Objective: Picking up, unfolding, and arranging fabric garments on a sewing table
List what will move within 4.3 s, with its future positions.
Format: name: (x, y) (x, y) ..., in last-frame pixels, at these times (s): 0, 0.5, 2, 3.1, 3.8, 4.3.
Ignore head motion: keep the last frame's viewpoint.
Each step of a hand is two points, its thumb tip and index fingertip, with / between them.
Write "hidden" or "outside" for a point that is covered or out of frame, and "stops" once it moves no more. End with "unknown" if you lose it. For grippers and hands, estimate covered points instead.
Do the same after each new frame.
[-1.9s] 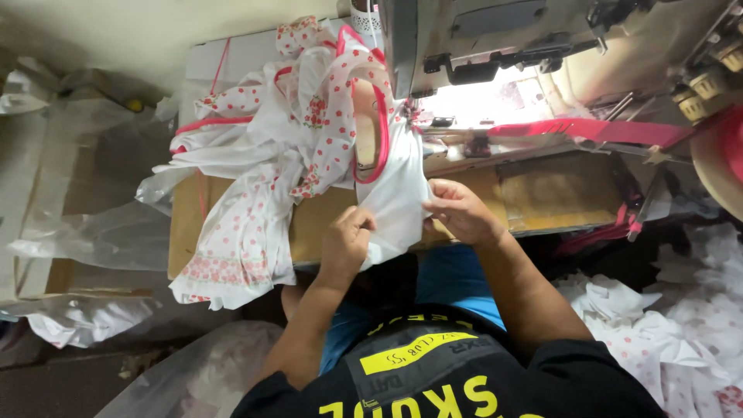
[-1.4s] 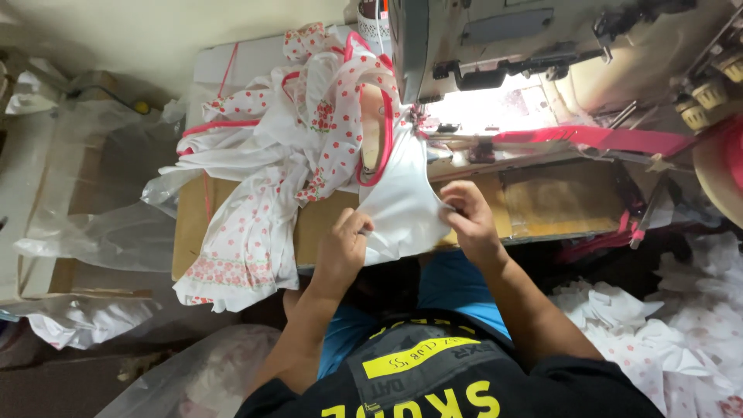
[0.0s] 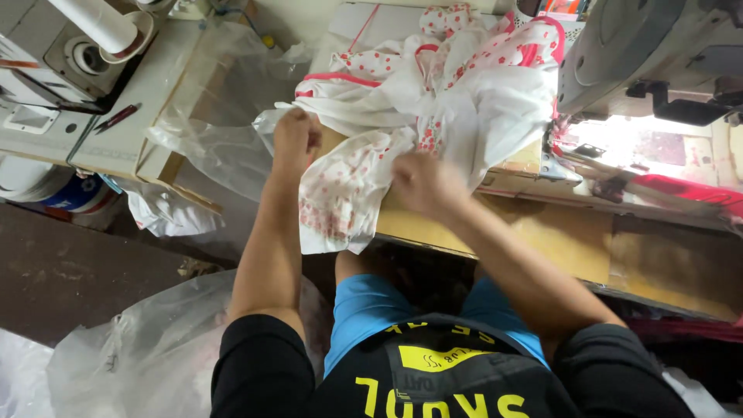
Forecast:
white pink-dotted garment with floral hem: (346, 186) (334, 143) (392, 202) (483, 208) (497, 198) (505, 180)
left hand: (315, 135)/(317, 133) (317, 89)/(310, 80) (383, 134)/(386, 139) (542, 179)/(550, 146) (530, 177)/(539, 157) (457, 185)/(459, 174)
right hand: (395, 179)/(399, 176) (388, 116)/(388, 122) (462, 274)/(451, 246) (541, 231)/(536, 233) (537, 241)/(528, 241) (543, 240)/(536, 244)

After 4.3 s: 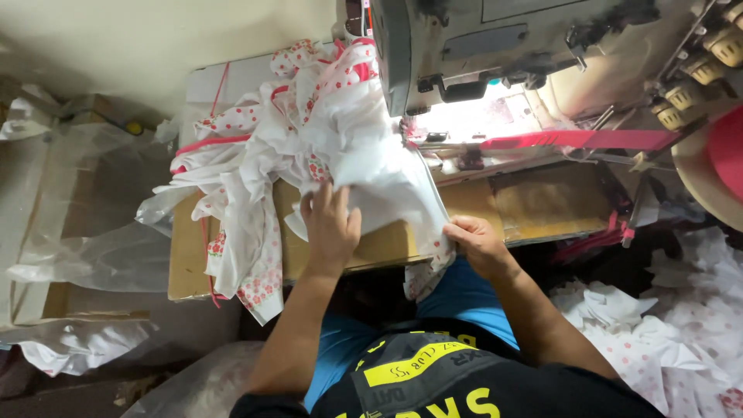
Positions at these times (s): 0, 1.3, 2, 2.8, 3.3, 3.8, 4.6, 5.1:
white pink-dotted garment with floral hem: (389, 192) (413, 208) (373, 153) (351, 100) (378, 224) (342, 251) (360, 212) (385, 212)
left hand: (350, 211)/(347, 201) (380, 255)/(393, 244) (359, 132)/(356, 114) (358, 119)/(364, 96) (388, 231)/(389, 214) (378, 273)/(395, 259) (391, 186)/(407, 165) (405, 162)/(394, 139)
right hand: (444, 230)/(440, 235) (450, 187)/(440, 177) (425, 191)/(422, 198) (419, 189)/(412, 164) (409, 239)/(404, 226) (370, 240)/(364, 231) (408, 226)/(407, 223) (460, 201)/(461, 207)

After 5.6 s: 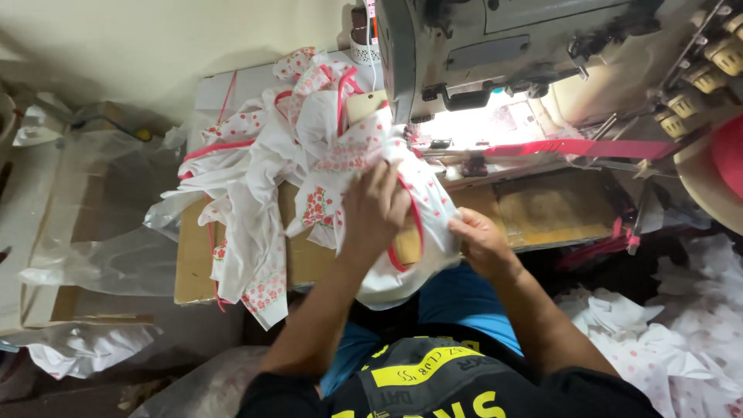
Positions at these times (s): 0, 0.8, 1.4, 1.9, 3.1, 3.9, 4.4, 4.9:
white pink-dotted garment with floral hem: (389, 203) (391, 197) (382, 203) (366, 157) (311, 144) stops
white pink-dotted garment with floral hem: (250, 250) (250, 250) (250, 250) (250, 250) (270, 275) (372, 211) (376, 233) (377, 211)
left hand: (406, 198)/(400, 166) (398, 247)/(399, 253) (363, 219)/(374, 212) (353, 146)/(355, 130) (228, 235)/(226, 209) (364, 147)/(365, 140) (415, 192)/(420, 169) (391, 211)/(388, 201)
right hand: (449, 222)/(445, 223) (427, 218)/(431, 214) (440, 215)/(436, 192) (413, 197)/(400, 183) (278, 249)/(267, 215) (420, 237)/(419, 240) (438, 252)/(439, 257) (439, 232)/(437, 238)

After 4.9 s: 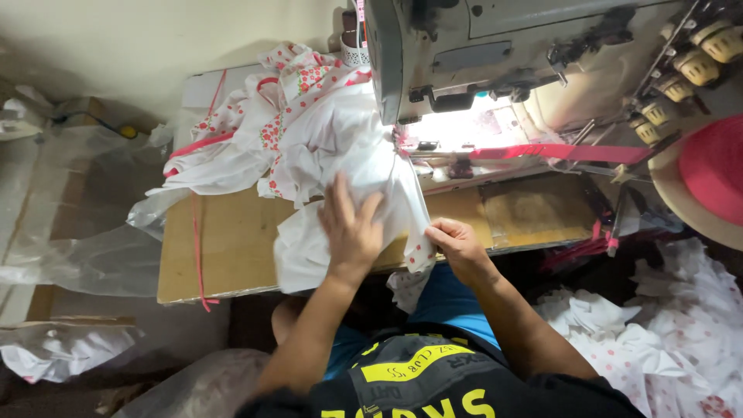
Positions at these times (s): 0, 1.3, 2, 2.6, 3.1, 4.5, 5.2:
white pink-dotted garment with floral hem: (366, 209) (403, 217) (373, 178) (352, 147) (332, 116) (321, 201) (369, 219)
left hand: (379, 207)/(376, 197) (372, 254)/(383, 245) (359, 165)/(353, 154) (374, 153)/(381, 139) (329, 144)/(333, 123) (306, 216)/(301, 204) (401, 175)/(403, 153)
right hand: (426, 230)/(424, 236) (507, 197)/(508, 198) (421, 208)/(420, 219) (418, 191)/(418, 173) (410, 205)/(408, 181) (336, 276)/(337, 253) (456, 227)/(452, 229)

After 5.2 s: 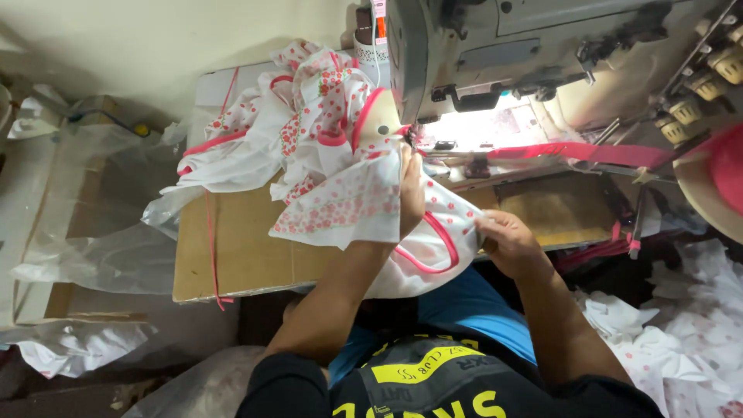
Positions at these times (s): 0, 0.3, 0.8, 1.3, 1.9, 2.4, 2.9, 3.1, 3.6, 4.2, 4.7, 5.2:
white pink-dotted garment with floral hem: hidden hidden hidden hidden hidden hidden (280, 83) (268, 82) (258, 105) (146, 135) (191, 149) (158, 140)
white pink-dotted garment with floral hem: (383, 215) (389, 214) (390, 205) (380, 186) (380, 183) (367, 156) (364, 155) (364, 155) (364, 155) (330, 159) (358, 166) (346, 168)
left hand: (418, 170)/(421, 148) (415, 190)/(413, 166) (387, 152)/(388, 135) (399, 154)/(389, 131) (361, 236)/(375, 228) (327, 116)/(322, 97) (319, 118)/(308, 93) (252, 113)/(249, 92) (308, 130)/(307, 109) (146, 124)/(97, 96) (256, 181)/(259, 140) (216, 129)/(213, 86)
right hand: (472, 224)/(468, 225) (466, 214)/(466, 217) (442, 241)/(436, 242) (437, 215)/(436, 216) (442, 216)/(444, 197) (433, 191)/(427, 180) (437, 223)/(432, 217) (437, 220)/(432, 215) (439, 221)/(433, 218) (434, 220)/(431, 219) stops

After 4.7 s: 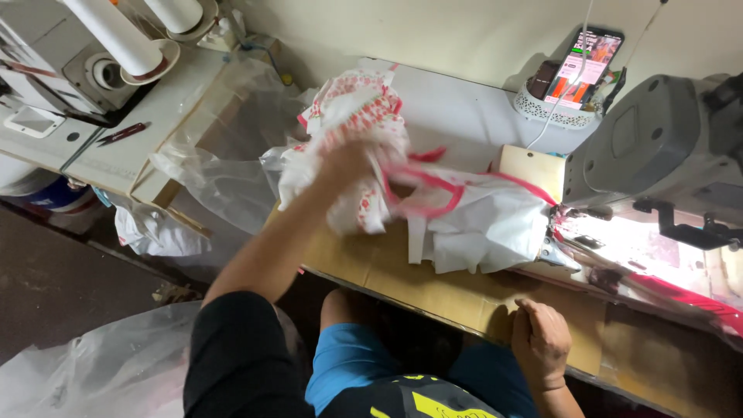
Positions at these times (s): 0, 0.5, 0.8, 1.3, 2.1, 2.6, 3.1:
white pink-dotted garment with floral hem: (348, 139) (323, 119) (348, 124) (328, 124) hidden hidden hidden
white pink-dotted garment with floral hem: (470, 215) (460, 212) (460, 213) (454, 216) (456, 206) stops
left hand: (366, 180)/(388, 145) (359, 119)/(379, 82) (364, 123)/(357, 98) (292, 130)/(274, 92) (388, 203)/(390, 194) (378, 206)/(377, 201) (383, 203)/(387, 196)
right hand: (525, 309)/(519, 305) (524, 307)/(518, 305) (522, 313)/(516, 308) (515, 305)/(511, 299) outside outside outside

